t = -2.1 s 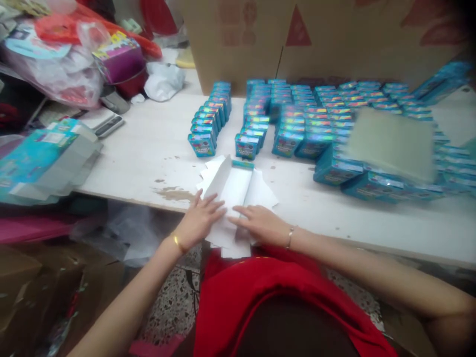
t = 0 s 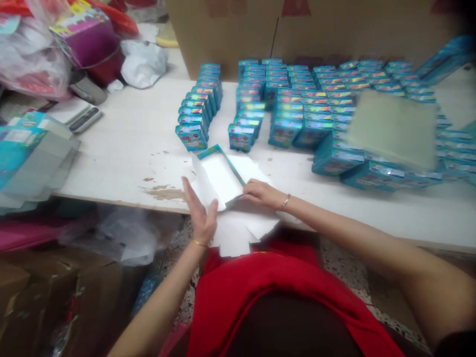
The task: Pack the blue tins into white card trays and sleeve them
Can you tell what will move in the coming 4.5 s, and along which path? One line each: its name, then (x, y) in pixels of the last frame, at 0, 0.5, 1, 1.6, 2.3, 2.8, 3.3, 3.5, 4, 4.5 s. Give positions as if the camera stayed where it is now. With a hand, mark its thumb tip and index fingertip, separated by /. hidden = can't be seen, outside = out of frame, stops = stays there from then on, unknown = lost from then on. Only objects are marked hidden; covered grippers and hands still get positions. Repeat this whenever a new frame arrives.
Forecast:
white and blue card tray: (219, 178) (218, 173) (218, 171) (218, 172) (220, 173) (221, 174) (219, 189) (224, 190) stops
right hand: (241, 198)/(244, 201) (237, 195)/(239, 177) (239, 199)/(235, 186) (232, 193)/(237, 175) (233, 202)/(231, 206) (232, 202)/(231, 204) (250, 198)/(256, 204) (254, 193)/(259, 199) (235, 209)/(235, 208) (241, 200)/(238, 203)

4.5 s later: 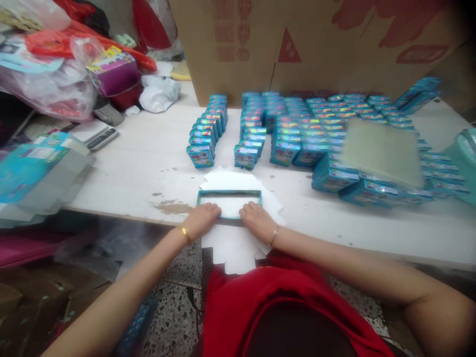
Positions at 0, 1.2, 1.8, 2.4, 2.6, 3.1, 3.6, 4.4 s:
white and blue card tray: (230, 205) (233, 222) (238, 228) (272, 208) (311, 229) (321, 232) (314, 218) (305, 226)
bunch of three blue tins: (285, 149) (285, 149) (285, 149) (285, 149) (285, 149) (285, 149) (288, 135) (354, 183)
left hand: (217, 217)/(217, 219) (239, 185)/(238, 185) (235, 187)/(237, 186) (275, 164)/(268, 168) (316, 179)/(306, 181) (325, 178)/(318, 174) (288, 153)/(299, 127) (331, 199)/(340, 153)
right hand: (246, 215)/(244, 217) (251, 203)/(253, 186) (251, 205)/(250, 185) (298, 207)/(298, 177) (346, 217)/(335, 191) (349, 223)/(343, 204) (334, 215)/(340, 201) (328, 226)/(331, 201)

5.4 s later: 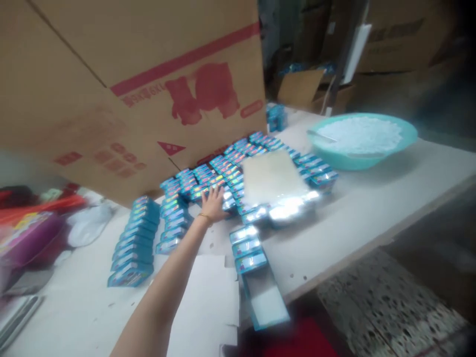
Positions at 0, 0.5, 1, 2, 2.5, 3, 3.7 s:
white and blue card tray: (262, 290) hidden hidden (261, 270) (260, 281) (254, 283) (252, 293)
bunch of three blue tins: (248, 249) (248, 249) (248, 249) (256, 249) (250, 254) (240, 252) (243, 259)
bunch of three blue tins: (222, 199) hidden hidden (270, 293) (269, 306) (256, 301) (256, 314)
clear plastic sleeve: hidden hidden hidden hidden (269, 178) (264, 184) (257, 233)

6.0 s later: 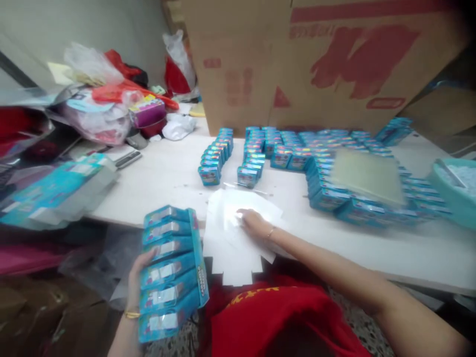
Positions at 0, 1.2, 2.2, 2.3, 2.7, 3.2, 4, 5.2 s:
white and blue card tray: (176, 275) hidden (227, 245) (227, 245) (227, 245) (227, 245) (227, 245) (216, 254)
bunch of three blue tins: (167, 233) hidden (229, 214) (229, 214) (229, 214) (229, 214) (229, 214) (203, 235)
bunch of three blue tins: (168, 297) hidden (225, 268) (225, 268) (225, 268) (225, 268) (225, 268) (231, 266)
clear plastic sleeve: (238, 206) (247, 199) (240, 194) (239, 196) (233, 194) (229, 197) (222, 207) (213, 252)
right hand: (243, 224)/(235, 213) (248, 202)/(242, 202) (252, 203)/(251, 209) (252, 204)/(251, 209) (248, 204)/(247, 210) (243, 214)/(246, 221) (240, 219)/(242, 221) (253, 260)/(259, 266)

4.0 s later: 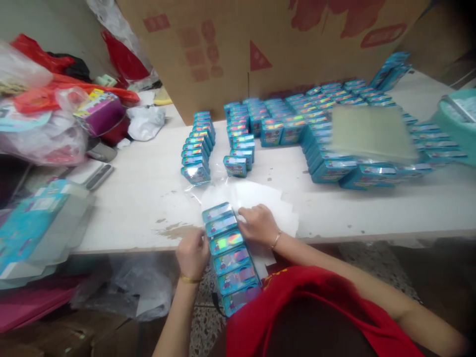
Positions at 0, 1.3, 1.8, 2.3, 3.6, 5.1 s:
white and blue card tray: (232, 260) (224, 272) (228, 229) (219, 232) (227, 226) (234, 232)
bunch of three blue tins: (223, 227) (201, 263) (249, 216) (239, 218) (244, 210) (248, 216)
bunch of three blue tins: (238, 282) (245, 280) (207, 236) (198, 241) (204, 235) (212, 251)
clear plastic sleeve: (218, 212) (219, 263) (222, 220) (218, 223) (224, 218) (230, 223)
left hand: (204, 236)/(204, 245) (249, 306)/(249, 313) (198, 248)/(185, 239) (163, 252)/(196, 237) (179, 243)/(195, 232) (190, 241)/(189, 249)
right hand: (241, 220)/(245, 221) (266, 261)/(273, 265) (268, 203)/(266, 213) (256, 208)/(263, 215) (259, 196)/(260, 201) (257, 193)/(265, 195)

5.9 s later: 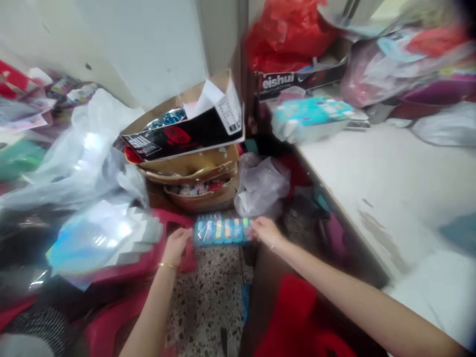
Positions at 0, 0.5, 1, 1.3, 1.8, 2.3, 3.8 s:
white and blue card tray: (222, 232) (207, 217) (213, 212) stops
bunch of three blue tins: (237, 230) (215, 217) (218, 211) stops
bunch of three blue tins: (209, 232) (197, 214) (219, 214) stops
clear plastic sleeve: (222, 230) (207, 217) (213, 211) stops
flat white card blank: (439, 297) (439, 297) (439, 297) (439, 297) (451, 314) (466, 321) (450, 308)
left hand: (194, 229)/(191, 238) (190, 214)/(190, 218) (207, 231)/(207, 232) (291, 245)/(289, 235) outside outside (475, 354)/(453, 347)
right hand: (250, 222)/(254, 228) (218, 213)/(219, 215) (225, 231)/(224, 229) (342, 272)/(333, 261) outside outside outside

